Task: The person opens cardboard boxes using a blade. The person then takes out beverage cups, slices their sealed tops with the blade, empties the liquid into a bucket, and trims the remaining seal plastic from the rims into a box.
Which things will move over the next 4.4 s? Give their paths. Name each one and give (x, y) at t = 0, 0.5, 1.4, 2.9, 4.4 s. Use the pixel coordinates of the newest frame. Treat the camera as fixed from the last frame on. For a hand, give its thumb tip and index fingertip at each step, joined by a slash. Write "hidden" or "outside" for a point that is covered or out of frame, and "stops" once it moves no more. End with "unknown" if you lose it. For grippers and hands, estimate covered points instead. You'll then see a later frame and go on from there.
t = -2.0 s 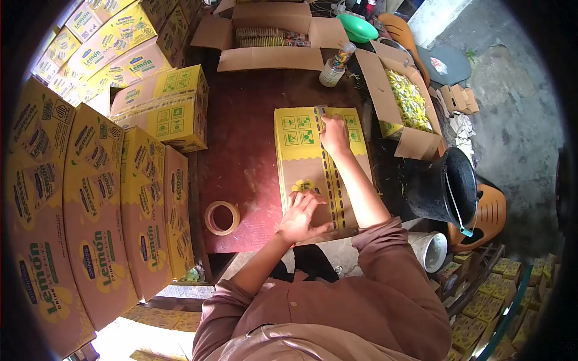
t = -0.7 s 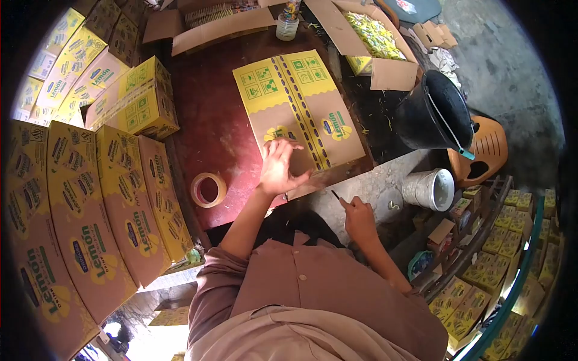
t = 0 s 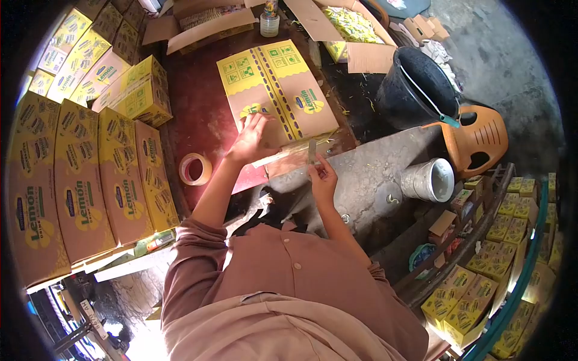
flat metal blade: (312, 153) (309, 153) (306, 155) (304, 153) (329, 146)
left hand: (277, 150)/(274, 119) (275, 149)/(275, 121) (275, 148)/(278, 124) (286, 131)/(299, 129) (241, 143)/(213, 130)
right hand: (309, 167)/(314, 154) (304, 167)/(311, 154) (302, 168)/(309, 155) (298, 166)/(305, 154) (322, 161)/(335, 150)

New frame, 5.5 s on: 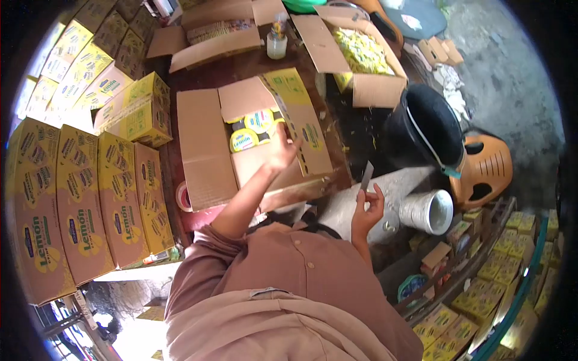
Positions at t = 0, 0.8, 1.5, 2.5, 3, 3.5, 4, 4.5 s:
yellow and brown Lemon drink carton: (262, 140) (261, 135) (258, 130) (270, 131) (268, 128) (265, 136) (259, 140) (256, 139)
flat metal blade: (367, 177) (276, 60) (258, 30) (367, 100) (319, 86) (376, 84) (371, 107) (377, 123)
left hand: (302, 135)/(294, 126) (282, 128)/(267, 116) (309, 115)/(299, 94) (343, 103)/(328, 72) (338, 102)/(317, 75) (358, 117)/(348, 96) (341, 127)/(335, 109) (326, 138)/(321, 118)
right hand: (361, 192)/(373, 184) (286, 63)/(281, 58) (269, 35)/(266, 30) (364, 111)/(367, 102) (321, 88)/(320, 81) (378, 96)/(381, 86) (375, 120)/(377, 109) (380, 137)/(383, 124)

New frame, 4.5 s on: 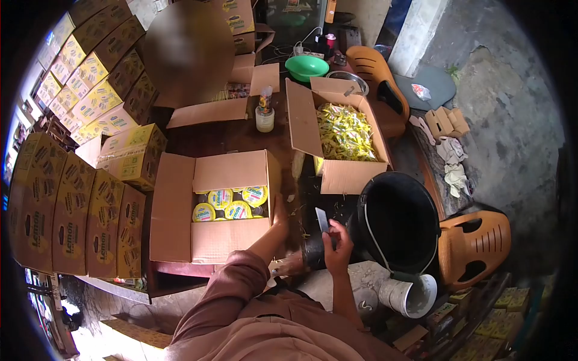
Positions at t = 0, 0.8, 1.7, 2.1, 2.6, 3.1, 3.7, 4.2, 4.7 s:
flat metal blade: (322, 221) (227, 222) (156, 241) stops
left hand: (289, 221)/(288, 201) (203, 269)/(200, 256) (158, 302)/(153, 295) (138, 256)/(133, 247) (191, 245)/(179, 226) (194, 230)/(202, 225) (205, 237)/(191, 220) (203, 300)/(195, 293) (213, 267)/(214, 265)
right hand: (324, 235)/(330, 222) (235, 240)/(237, 222) (160, 247)/(156, 233) (171, 277)/(166, 264) (267, 223)/(289, 212) (275, 216)/(276, 218) (262, 187)/(264, 168) (248, 126)/(246, 119) (236, 148)/(253, 153)

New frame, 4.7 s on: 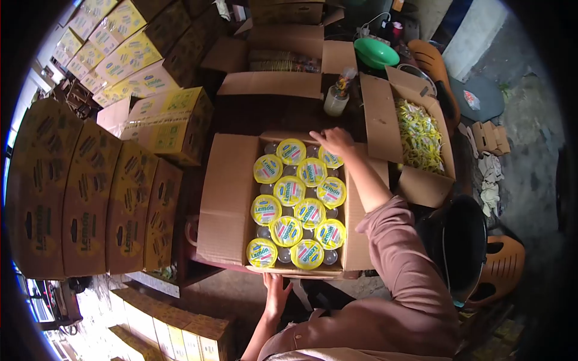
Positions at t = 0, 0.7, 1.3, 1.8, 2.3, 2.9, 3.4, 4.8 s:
plastic drink cup with yellow seal: (331, 155) (331, 155) (329, 154) (378, 259) (428, 359) (473, 295) (480, 251) (477, 163)
left hand: (272, 273)/(266, 265) (265, 275)/(277, 273) (260, 291)/(266, 281) (299, 301)/(303, 266) outside/(428, 353) (468, 309)/(475, 293) (478, 242)/(480, 244) (476, 158)/(472, 159)
right hand: (311, 133)/(326, 141) (329, 145)/(327, 136) (333, 172)/(325, 139) (373, 276)/(386, 243) outside/(446, 359) (478, 313)/(485, 305) (498, 256)/(501, 244) (466, 110)/(464, 108)

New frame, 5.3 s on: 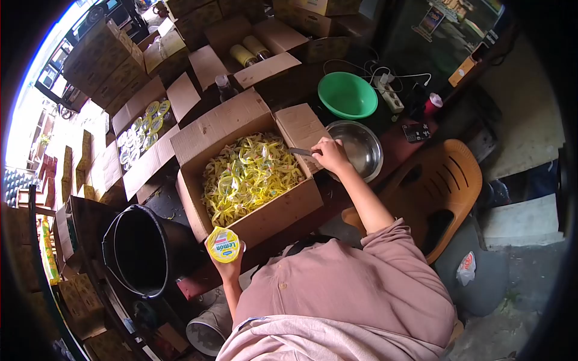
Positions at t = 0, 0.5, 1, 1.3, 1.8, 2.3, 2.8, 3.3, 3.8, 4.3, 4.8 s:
dark metal blade: (303, 152) (304, 150) (277, 145) (217, 170) (179, 205) (122, 254) (122, 259) (124, 260) (133, 259) (123, 255) (125, 257)
plastic drink cup with yellow seal: (223, 245) (212, 255) (205, 214) (212, 182) (127, 247) (132, 253) (136, 252) (134, 254) (132, 253) (135, 253) (132, 257)
left hand: (244, 245)/(219, 235) (231, 254)/(207, 244) (225, 221)/(195, 200) (230, 191)/(203, 168) (141, 240)/(118, 241) (144, 251)/(122, 248) (146, 253)/(124, 248) (145, 254)/(123, 249) (142, 253)/(120, 250) (148, 259)/(117, 247) (143, 265)/(114, 251)
right hand: (314, 154)/(313, 149) (315, 158)/(315, 148) (289, 149)/(291, 146) (241, 168)/(226, 161) (201, 202)/(181, 197) (140, 249)/(124, 248) (138, 256)/(125, 254) (142, 259)/(128, 258) (154, 253)/(138, 255) (137, 242)/(126, 252) (139, 250)/(127, 258)

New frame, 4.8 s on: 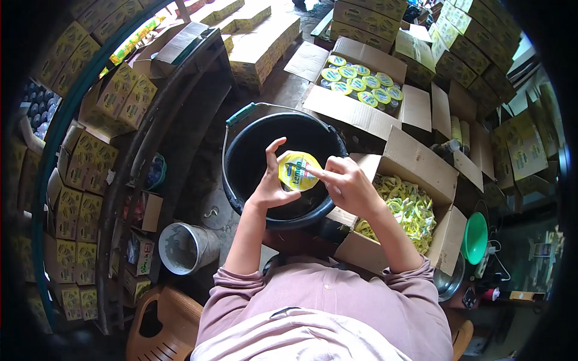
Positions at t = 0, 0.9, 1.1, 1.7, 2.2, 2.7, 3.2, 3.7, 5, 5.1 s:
dark metal blade: (310, 169) (311, 171) (330, 170) (326, 182) (327, 181) (328, 182) (356, 179) (370, 175) (373, 180) (373, 178)
plastic drink cup with yellow seal: (298, 171) (298, 171) (296, 169) (273, 189) (269, 199) (268, 191) (271, 198) (284, 197) (291, 203) (297, 192)
left hand: (299, 191)/(284, 138) (309, 183)/(283, 139) (305, 180)/(281, 142) (286, 196)/(290, 177) (280, 200)/(279, 191) (283, 199)/(273, 176) (285, 214)/(274, 195) (294, 206)/(279, 190) (290, 215)/(280, 199) (298, 206)/(289, 187)
right hand: (329, 183)/(309, 172) (341, 178)/(319, 175) (355, 182)/(339, 174) (343, 201)/(338, 186) (342, 201)/(337, 186) (343, 200)/(339, 185) (362, 196)/(366, 182) (369, 194)/(377, 181) (370, 196)/(372, 185) (371, 195)/(373, 185)

